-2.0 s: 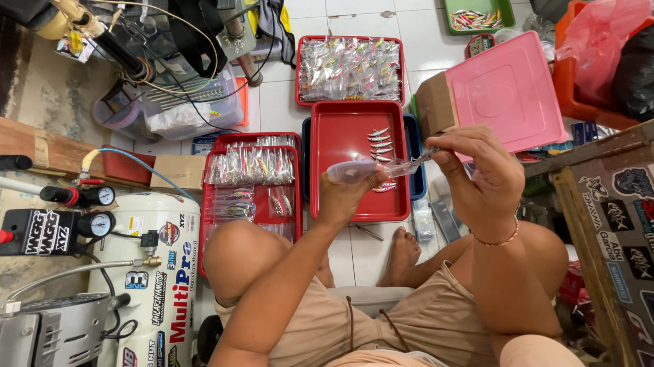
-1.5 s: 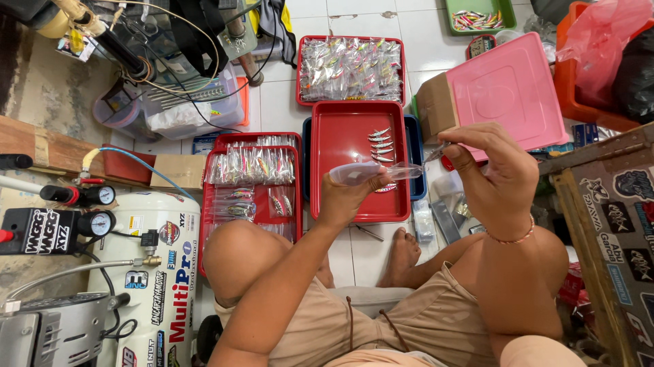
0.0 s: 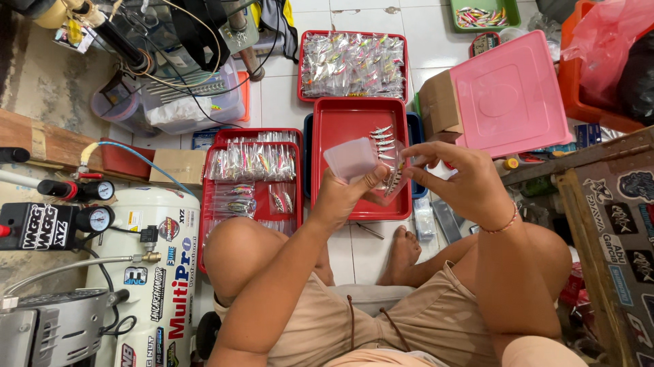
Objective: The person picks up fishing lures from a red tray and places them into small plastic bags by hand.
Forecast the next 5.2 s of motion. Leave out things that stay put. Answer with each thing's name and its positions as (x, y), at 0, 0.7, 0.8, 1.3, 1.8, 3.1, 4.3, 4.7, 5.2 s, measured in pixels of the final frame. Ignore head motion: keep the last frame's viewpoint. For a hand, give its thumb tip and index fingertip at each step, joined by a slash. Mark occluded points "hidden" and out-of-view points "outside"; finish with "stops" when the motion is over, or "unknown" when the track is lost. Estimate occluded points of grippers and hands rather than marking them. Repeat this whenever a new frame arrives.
stack of clear plastic bags: (350, 159) (225, 130) (197, 139) (177, 142) (225, 136) (341, 156) (349, 169) (342, 162) (339, 156)
small silver fishing lure: (393, 179) (338, 162) (319, 179) (275, 199) hidden (280, 202) stops
striped silver fishing lure: (385, 187) (385, 187) (385, 187) (385, 187) (379, 186) (431, 141) (406, 166) (388, 181) (378, 187)
small clear plastic bag: (389, 181) (336, 162) (318, 179) (275, 199) hidden (280, 202) stops
small clear plastic bag: hidden hidden hidden hidden hidden (386, 152) (397, 171) (385, 184) (381, 185)
left hand: (385, 166)/(383, 163) (242, 121)/(258, 118) (208, 123)/(228, 118) (188, 129)/(201, 120) (238, 125)/(255, 117) (373, 158)/(371, 159) (385, 171)/(383, 168) (377, 169)/(378, 170) (373, 166)/(372, 167)
right hand: (410, 171)/(408, 155) (343, 164)/(327, 156) (322, 178)/(307, 171) (274, 193)/(261, 184) (374, 187)/(377, 184) (449, 123)/(443, 116) (416, 151)/(409, 148) (405, 170)/(405, 157) (398, 181)/(391, 164)

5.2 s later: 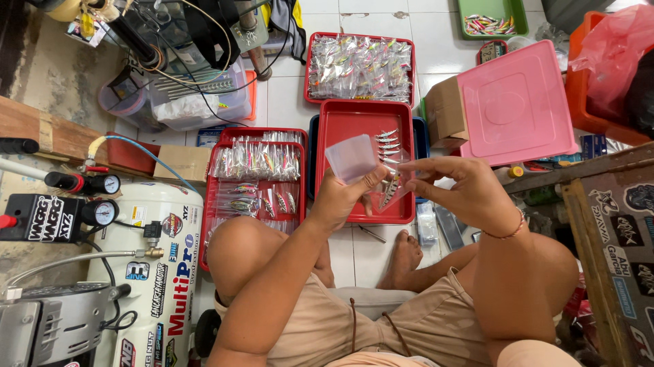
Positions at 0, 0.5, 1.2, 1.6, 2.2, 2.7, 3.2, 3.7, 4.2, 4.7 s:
stack of clear plastic bags: (350, 158) (299, 137) (177, 149) (202, 140) (276, 133) (312, 152) (349, 166) (346, 167) (341, 158) (348, 166)
striped silver fishing lure: (389, 191) (384, 157) (277, 198) (279, 200) (282, 203) (287, 207) stops
silver and yellow fishing lure: (388, 187) (388, 187) (388, 187) (388, 187) (387, 185) (401, 123) (440, 163) (415, 168) (394, 181) (392, 196)
small clear plastic bag: (390, 189) (389, 157) (280, 200) (281, 201) (283, 203) stops
small clear plastic bag: hidden hidden hidden hidden (322, 116) (373, 131) (408, 172) (403, 169) (391, 180) (393, 186)
left hand: (385, 169)/(383, 170) (323, 140)/(330, 136) (193, 128)/(199, 118) (223, 125)/(236, 118) (305, 127)/(312, 125) (360, 151)/(352, 148) (388, 177)/(386, 171) (390, 177)/(384, 165) (378, 167)/(382, 170) (385, 186)/(383, 178)
right hand: (410, 186)/(402, 168) (402, 159)/(398, 134) (279, 195)/(274, 185) (349, 173)/(345, 166) (381, 189)/(384, 188) (413, 112)/(417, 103) (452, 157)/(454, 150) (429, 158)/(431, 151) (414, 171)/(415, 155) (405, 184)/(406, 167)

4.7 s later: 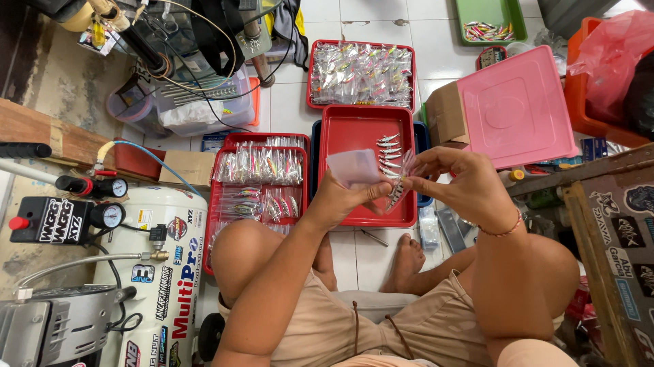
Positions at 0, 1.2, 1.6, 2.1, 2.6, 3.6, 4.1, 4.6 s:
stack of clear plastic bags: (353, 167) (209, 141) (208, 141) (265, 138) (292, 139) (358, 164) (367, 171) (361, 172)
silver and yellow fishing lure: (395, 195) (291, 199) hidden hidden hidden hidden hidden hidden
orange-bellied fishing lure: (387, 184) (387, 184) (387, 184) (385, 182) (383, 174) (467, 150) (461, 157) (441, 164)
small clear plastic bag: (396, 187) (300, 202) hidden hidden hidden hidden hidden hidden
small clear plastic bag: hidden hidden hidden (318, 117) (342, 122) (412, 162) (423, 176) (413, 170)
left hand: (389, 187)/(387, 179) (228, 130)/(236, 116) (234, 130)/(243, 119) (291, 128)/(304, 127) (321, 132)/(330, 133) (395, 169)/(392, 168) (404, 179)/(402, 174) (394, 173)/(396, 171)
right hand: (408, 184)/(409, 167) (307, 196)/(299, 189) (314, 186)/(305, 177) (385, 190)/(382, 186) (378, 179)/(380, 179) (477, 141)/(474, 135) (471, 151)/(468, 144) (444, 153)/(442, 149)

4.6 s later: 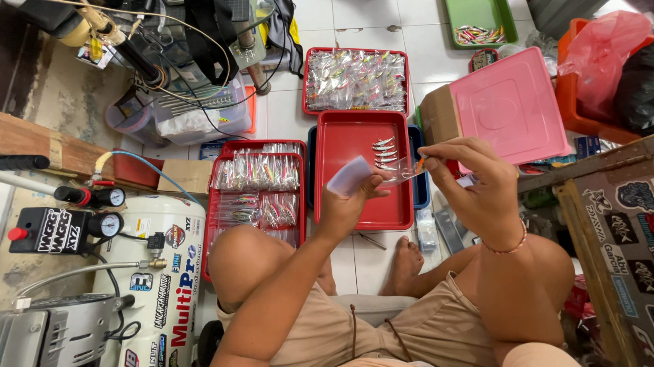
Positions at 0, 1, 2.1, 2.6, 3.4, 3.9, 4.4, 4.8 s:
stack of clear plastic bags: (348, 176) (339, 165) (176, 153) (202, 147) (274, 142) (330, 158) (347, 171) (350, 173)
orange-bellied fishing lure: (419, 166) (368, 189) (259, 199) hidden hidden hidden hidden hidden
silver fishing lure: (379, 178) (379, 178) (379, 178) (379, 178) (374, 167) (430, 132) (430, 155) (419, 157)
small clear plastic bag: (400, 173) (386, 186) (279, 211) hidden hidden hidden hidden hidden
small clear plastic bag: hidden hidden hidden hidden (317, 123) (377, 153) (397, 174) (402, 174)
left hand: (381, 176)/(383, 174) (369, 169)/(376, 174) (192, 143)/(200, 130) (226, 135)/(232, 125) (304, 135)/(310, 136) (358, 160)/(360, 162) (379, 175)/(379, 171) (385, 176)/(381, 169)
right hand: (425, 156)/(424, 152) (405, 186)/(395, 168) (282, 207)/(271, 201) (340, 178)/(336, 175) (368, 165)/(368, 163) (442, 125)/(440, 117) (444, 151)/(444, 143) (430, 150)/(429, 147)

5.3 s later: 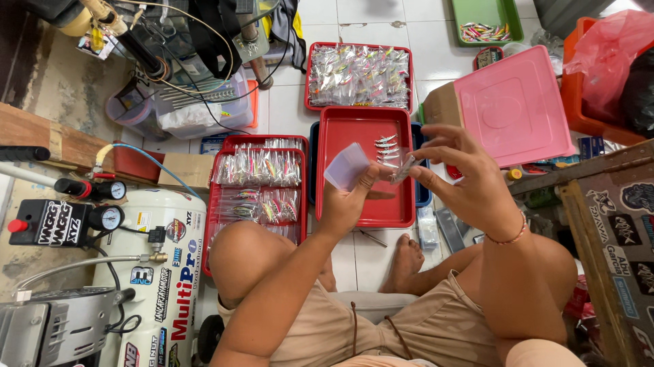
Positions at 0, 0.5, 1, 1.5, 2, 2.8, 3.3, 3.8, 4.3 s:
stack of clear plastic bags: (346, 166) (345, 163) (346, 163) (347, 164) (353, 164) (346, 163) (324, 154) (178, 154) (183, 149)
silver fishing lure: (403, 170) (392, 176) (387, 182) (382, 190) (388, 180) (388, 167) (381, 161) (319, 175) (279, 195)
small clear plastic bag: (398, 173) (393, 175) (391, 179) (389, 186) (396, 176) (392, 162) (390, 161) (333, 177) (286, 199)
left hand: (376, 167)/(385, 169) (374, 167)/(380, 170) (375, 167)/(381, 171) (378, 168)/(382, 174) (386, 179)/(382, 172) (382, 172)/(380, 166) (354, 159)/(349, 155) (195, 139)/(200, 122) (201, 137)/(207, 125)
right hand: (414, 167)/(413, 154) (414, 179)/(407, 153) (410, 182)/(403, 159) (411, 180)/(403, 167) (420, 170)/(409, 158) (407, 151)/(415, 126) (399, 149)/(404, 139) (336, 172)/(337, 168) (288, 197)/(286, 184)

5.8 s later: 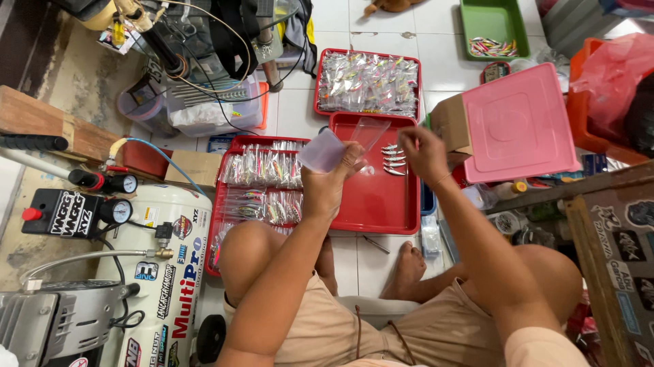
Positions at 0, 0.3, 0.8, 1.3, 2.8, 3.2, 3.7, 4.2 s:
stack of clear plastic bags: (323, 152) (346, 166) (381, 182) (374, 180) (316, 146) (216, 145) (217, 143) (264, 140)
silver fishing lure: (402, 143) (455, 148) (480, 178) (448, 179) (403, 176) (324, 208) (289, 186) hidden
small clear plastic bag: (368, 135) (397, 159) (435, 188) (423, 181) (395, 175) (325, 209) (291, 187) hidden
left hand: (357, 146)/(355, 145) (389, 167)/(379, 162) (422, 195)/(415, 184) (411, 185)/(408, 179) (335, 144)/(342, 139) (226, 134)/(237, 119) (235, 132)/(245, 121) (294, 130)/(299, 129)
right hand: (401, 138)/(399, 134) (465, 137)/(463, 126) (477, 170)/(476, 165) (453, 171)/(449, 165) (413, 169)/(407, 156) (333, 202)/(327, 196) (302, 197)/(296, 183) (387, 177)/(388, 171)

